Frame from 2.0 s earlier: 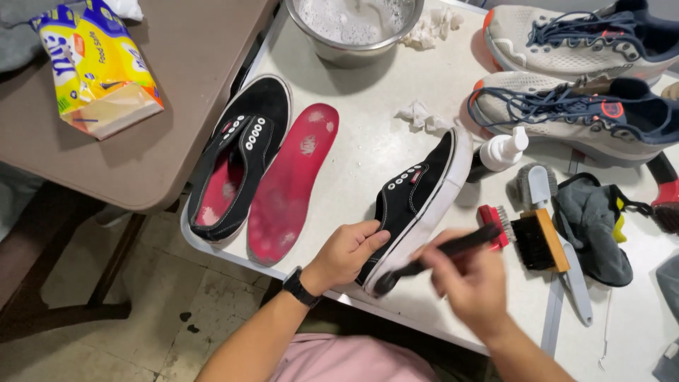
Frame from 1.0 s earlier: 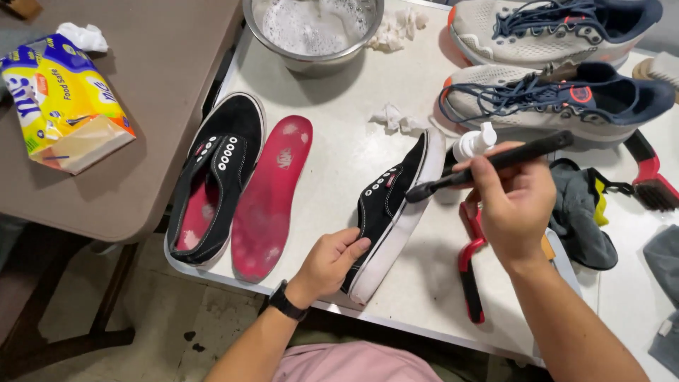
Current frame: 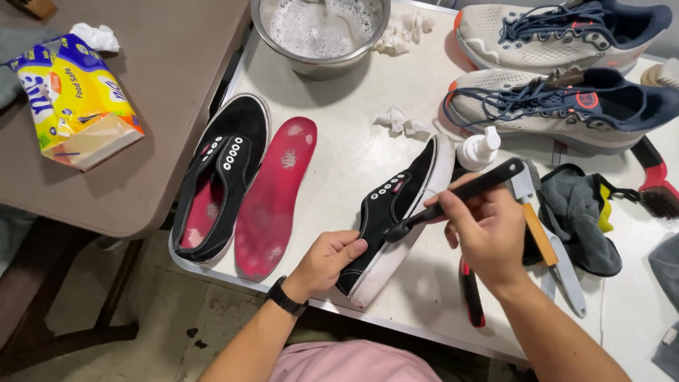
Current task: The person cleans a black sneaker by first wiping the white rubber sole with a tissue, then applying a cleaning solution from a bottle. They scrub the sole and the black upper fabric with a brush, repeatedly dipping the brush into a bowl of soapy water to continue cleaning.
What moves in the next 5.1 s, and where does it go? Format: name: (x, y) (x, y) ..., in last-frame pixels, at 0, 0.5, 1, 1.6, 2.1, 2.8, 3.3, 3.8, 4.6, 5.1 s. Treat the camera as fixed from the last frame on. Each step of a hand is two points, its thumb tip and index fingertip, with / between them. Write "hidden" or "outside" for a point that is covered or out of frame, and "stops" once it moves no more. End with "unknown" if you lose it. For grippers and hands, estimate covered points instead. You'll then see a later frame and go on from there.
black sneaker with white sole: (398, 220) (396, 224) (391, 235) (382, 236) (381, 233) (384, 236) stops
black long-handled brush: (455, 198) (471, 214) (457, 228) (469, 214) (519, 190) (497, 205) (472, 235) (452, 247) (444, 260) (461, 243)
left hand: (365, 242)/(349, 260) (361, 247)/(338, 261) (351, 252)/(341, 269) (382, 232)/(384, 235) (378, 230)/(387, 231) (377, 251)/(389, 236) (374, 252)/(384, 239) (375, 250)/(385, 239) (364, 208)/(384, 232) (347, 194)/(380, 239)
right hand: (444, 192)/(450, 197) (455, 209)/(456, 214) (444, 221)/(443, 226) (463, 207)/(467, 203) (512, 180)/(517, 184) (488, 197)/(489, 203) (462, 223)/(451, 234) (441, 242)/(443, 242) (432, 254)/(430, 258) (449, 236)/(447, 240)

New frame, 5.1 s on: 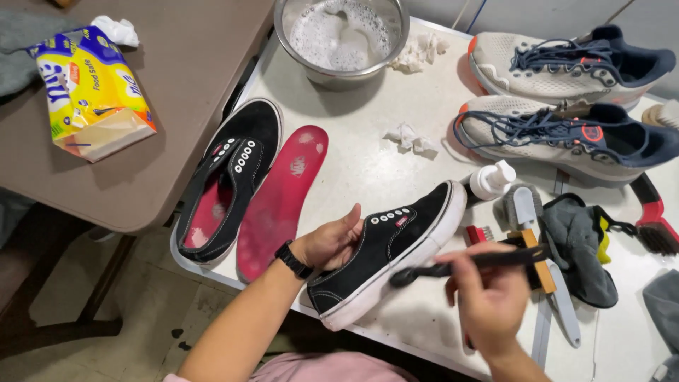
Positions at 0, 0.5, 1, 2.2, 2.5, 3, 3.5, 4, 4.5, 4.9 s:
black long-handled brush: (469, 264) (489, 252) (506, 247) (507, 234) (502, 236) (515, 232) (533, 220) (529, 205) (526, 198) (506, 201)
left hand: (356, 206)/(386, 253) (356, 206)/(390, 249) (354, 204)/(389, 247) (382, 250)/(395, 247) (382, 247)/(395, 245) (382, 252)/(391, 251) (381, 249)/(392, 248) (383, 251)/(397, 243) stops
right hand: (458, 256)/(455, 260) (481, 240)/(469, 251) (499, 235)/(501, 244) (493, 225)/(495, 230) (491, 227)/(499, 232) (502, 222)/(508, 229) (529, 209)/(537, 215) (531, 195)/(534, 197) (522, 190)/(529, 191) (492, 193)/(499, 193)

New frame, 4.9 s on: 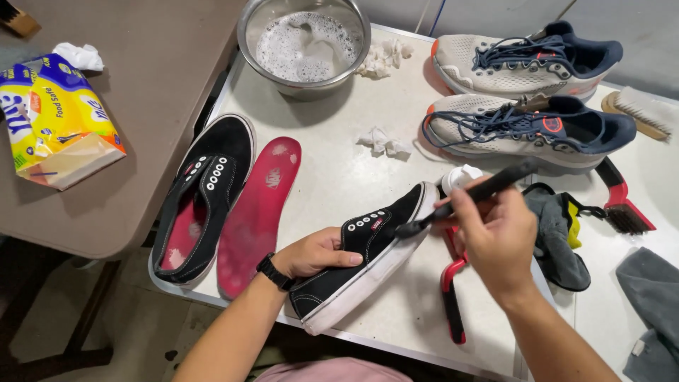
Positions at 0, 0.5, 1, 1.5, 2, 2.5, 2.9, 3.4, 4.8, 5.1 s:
black sneaker with white sole: (367, 257) (368, 260) (357, 290) stops
black long-handled brush: (467, 198) (503, 227) (500, 278) (484, 252) (456, 227) (468, 220) (449, 235) (459, 225) (447, 245) (460, 224)
left hand: (360, 258)/(375, 249) (349, 283)/(365, 278) (359, 285)/(361, 294) (372, 280)/(362, 293) (372, 278)/(365, 292) (371, 278)/(364, 289) (372, 279)/(363, 292) (370, 278)/(362, 290) (367, 282)/(373, 288) (366, 283)/(376, 282)
right hand: (452, 192)/(460, 191) (506, 214)/(497, 214) (491, 277)/(469, 273) (464, 247)/(452, 263) (440, 217)/(430, 240) (455, 207)/(445, 229) (431, 227)/(424, 253) (445, 212)/(433, 238) (429, 234)/(416, 262) (445, 213)/(434, 236)

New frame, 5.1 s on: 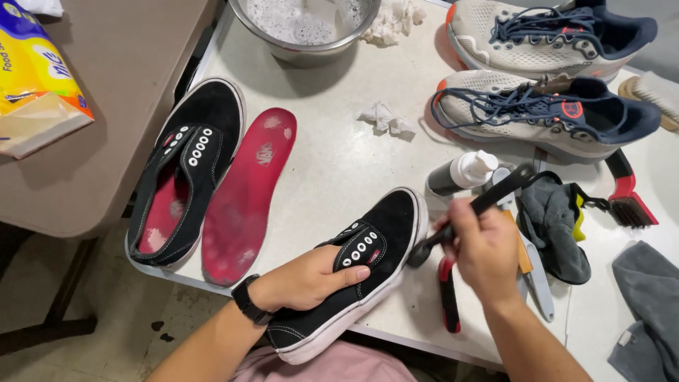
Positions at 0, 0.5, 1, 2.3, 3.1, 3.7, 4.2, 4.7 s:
black long-handled brush: (471, 212) (478, 209) (485, 206) (472, 240) (431, 282) (483, 248) (476, 234) (470, 239)
right hand: (456, 200)/(441, 224) (465, 194)/(449, 221) (472, 191)/(453, 216) (457, 224)/(442, 250) (411, 272)/(394, 288) (473, 234)/(453, 250) (467, 219)/(451, 240) (455, 224)/(437, 253)

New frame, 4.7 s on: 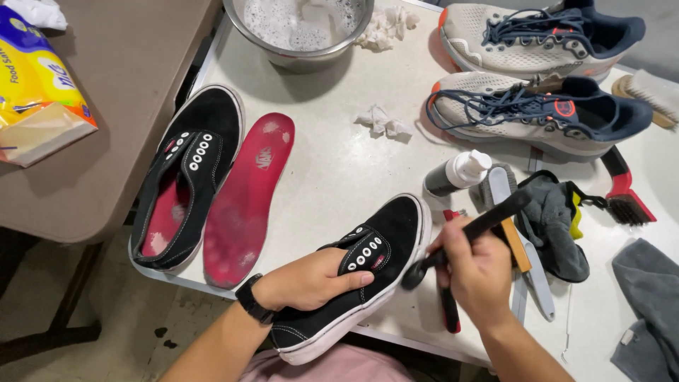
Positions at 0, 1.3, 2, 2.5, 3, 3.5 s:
black sneaker with white sole: (359, 277) (358, 273) (358, 262) (355, 261) (365, 264) (361, 261)
black long-handled brush: (467, 237) (535, 244) (530, 280) (506, 281) (504, 273) (505, 283)
left hand: (369, 269)/(374, 279) (369, 265)/(359, 277) (365, 252)/(376, 243) (361, 251)/(371, 246) (374, 260)/(359, 275) (368, 254)/(366, 263)
right hand: (451, 223)/(435, 252) (508, 240)/(506, 237) (499, 274)/(504, 272) (463, 273)/(473, 259) (455, 264)/(466, 250) (459, 272)/(471, 262)

